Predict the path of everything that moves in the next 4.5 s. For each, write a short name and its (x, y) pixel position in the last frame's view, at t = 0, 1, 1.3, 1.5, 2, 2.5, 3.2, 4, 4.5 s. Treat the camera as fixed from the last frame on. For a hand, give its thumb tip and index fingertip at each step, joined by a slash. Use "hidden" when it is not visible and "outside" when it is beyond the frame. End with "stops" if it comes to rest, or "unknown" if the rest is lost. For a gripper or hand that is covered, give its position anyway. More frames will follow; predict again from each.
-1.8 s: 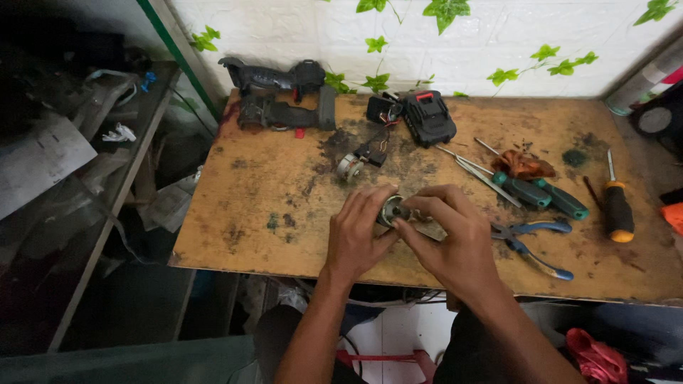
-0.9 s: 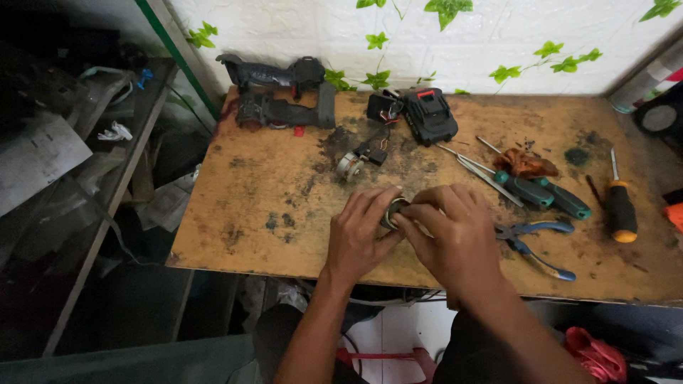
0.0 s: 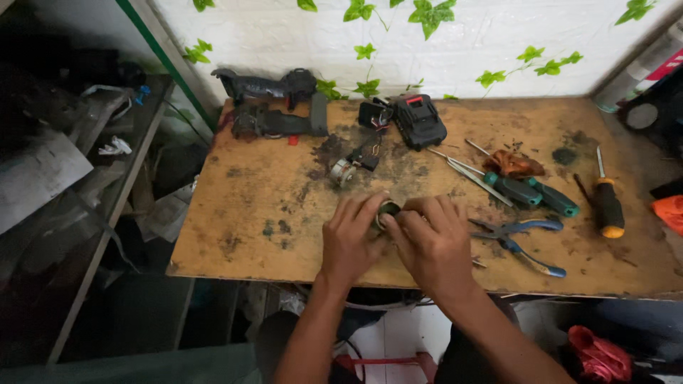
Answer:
left hand: (395, 226)/(387, 193) (396, 217)/(382, 180) (394, 232)/(392, 191) (391, 229)/(391, 190) (391, 230)/(394, 189) (395, 231)/(390, 191) (398, 231)/(390, 192) (396, 228)/(388, 189) (406, 224)/(385, 189)
right hand: (386, 215)/(398, 225) (391, 238)/(405, 206) (404, 232)/(409, 224) (407, 227)/(413, 232) (397, 234)/(395, 234) (398, 240)/(382, 231) (391, 242)/(391, 214) (398, 224)/(399, 211) (453, 249)/(449, 238)

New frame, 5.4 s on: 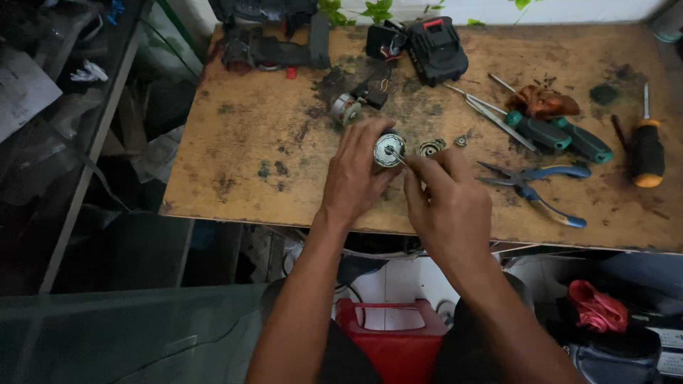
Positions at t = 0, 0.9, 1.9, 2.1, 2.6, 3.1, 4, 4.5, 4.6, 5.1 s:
thin metal tweezers: (406, 162) (397, 155) (417, 169) (454, 170) (435, 145) (472, 142) (469, 178) stops
left hand: (405, 167)/(393, 123) (403, 166)/(393, 122) (408, 170)/(397, 129) (410, 166)/(397, 127) (405, 166)/(397, 125) (413, 162)/(387, 124) (404, 183)/(394, 139) (410, 178)/(395, 134) (414, 177)/(391, 133) (423, 172)/(397, 128)
right hand: (415, 169)/(409, 160) (405, 160)/(400, 159) (422, 172)/(420, 166) (444, 161)/(444, 151) (408, 143)/(413, 143) (471, 162)/(457, 143) (449, 193)/(453, 170) (446, 198)/(453, 171) (445, 199)/(452, 167) (444, 196)/(456, 159)

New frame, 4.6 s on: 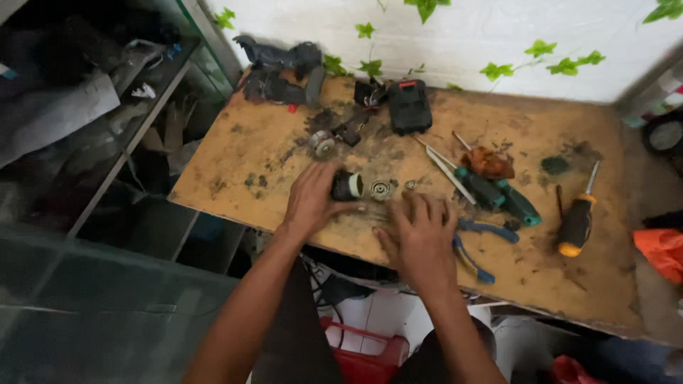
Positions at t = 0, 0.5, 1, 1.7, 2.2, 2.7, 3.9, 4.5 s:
black drill chuck with gearbox housing: (345, 186) (348, 186) (344, 186) (345, 188) (346, 188) (353, 187) (339, 185) (325, 170)
round pale gearbox cover: (381, 190) (381, 190) (381, 190) (381, 190) (381, 190) (381, 190) (390, 181) (358, 181)
left hand: (360, 209)/(345, 170) (362, 205)/(351, 167) (350, 206)/(349, 166) (342, 211)/(349, 167) (349, 211)/(355, 169) (351, 208)/(359, 168) (349, 201)/(344, 163) (342, 183)/(326, 151)
right hand: (381, 232)/(390, 206) (380, 229)/(394, 200) (384, 225)/(398, 195) (421, 210)/(422, 200) (410, 219)/(418, 201) (389, 214)/(396, 190) (387, 195)/(404, 168) (356, 196)/(362, 168)

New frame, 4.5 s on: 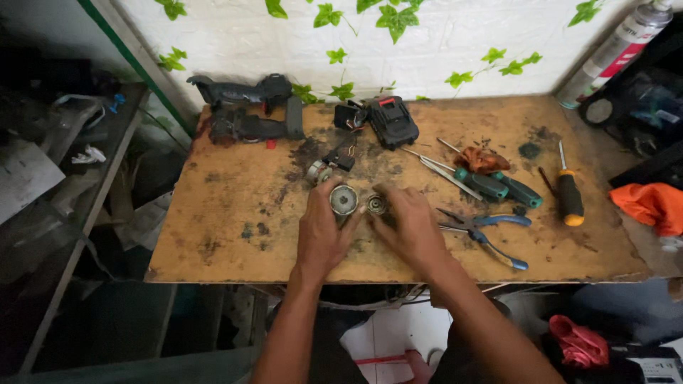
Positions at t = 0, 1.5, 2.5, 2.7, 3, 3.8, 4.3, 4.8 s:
black drill chuck with gearbox housing: (343, 201) (338, 198) (336, 195) (337, 198) (337, 196) (357, 206) (362, 212) (363, 213)
round pale gearbox cover: (377, 204) (369, 203) (369, 203) (369, 203) (369, 203) (391, 204) (384, 209) (381, 210)
left hand: (364, 209)/(340, 180) (360, 202)/(337, 175) (360, 203)/(336, 176) (359, 203)/(336, 175) (358, 201)/(335, 173) (367, 224)/(363, 186) (367, 228)/(370, 196) (365, 231)/(370, 199)
right hand: (372, 220)/(373, 190) (424, 198)/(424, 178) (419, 201)/(414, 179) (422, 205)/(414, 179) (388, 215)/(384, 184) (391, 213)/(398, 184) (387, 221)/(384, 192) (384, 222)/(379, 198)

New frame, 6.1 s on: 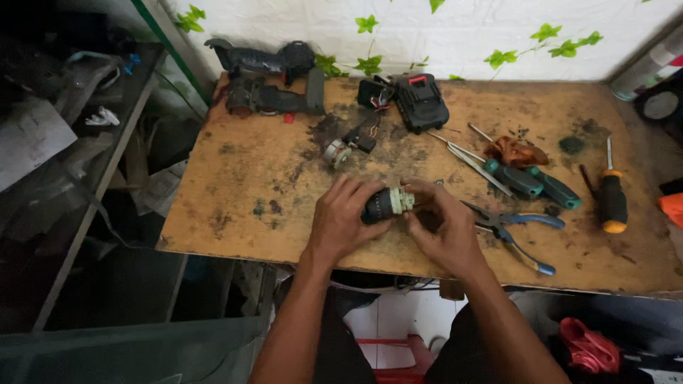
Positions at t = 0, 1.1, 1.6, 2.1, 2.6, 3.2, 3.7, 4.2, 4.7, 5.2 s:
black drill chuck with gearbox housing: (379, 205) (372, 191) (376, 190) (368, 184) (348, 181) stops
round pale gearbox cover: (403, 199) (421, 192) (429, 187) (433, 186) (404, 203) (397, 203) (397, 206) stops
left hand: (392, 225)/(384, 184) (384, 204)/(367, 174) (380, 202)/(376, 171) (370, 198)/(371, 167) (410, 229)/(399, 184) (399, 216)/(401, 189) (407, 222)/(404, 184) (402, 222)/(402, 186) (405, 222)/(402, 193) (403, 221)/(398, 201)
right hand: (407, 210)/(406, 184) (424, 209)/(435, 184) (427, 198)/(438, 188) (425, 196)/(443, 189) (404, 217)/(414, 193) (408, 211)/(406, 194) (413, 211)/(408, 193) (410, 215)/(404, 194) (414, 209)/(405, 190) (411, 208)/(406, 192)

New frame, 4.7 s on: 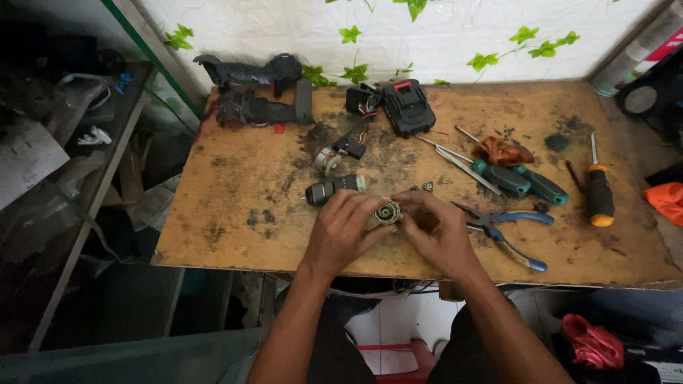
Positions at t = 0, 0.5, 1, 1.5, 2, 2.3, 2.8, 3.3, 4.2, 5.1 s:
drill motor with wired trigger switch: (328, 161) (328, 161) (328, 161) (328, 161) (328, 161) (328, 161) (328, 161) (328, 157) (341, 167) (355, 171)
left hand: (395, 226)/(389, 198) (393, 225)/(386, 206) (393, 223)/(384, 216) (391, 222)/(385, 222) (392, 223)/(385, 216) (390, 224)/(386, 220) (396, 230)/(372, 196) (332, 166)/(313, 155) (329, 169)/(329, 151) (351, 178)/(354, 149)
right hand: (403, 212)/(394, 194) (400, 211)/(394, 197) (399, 214)/(395, 202) (399, 209)/(393, 201) (401, 216)/(396, 206) (398, 215)/(395, 208) (403, 212)/(397, 203) (388, 216)/(386, 207) (388, 219)/(385, 213) (355, 239)/(355, 205)

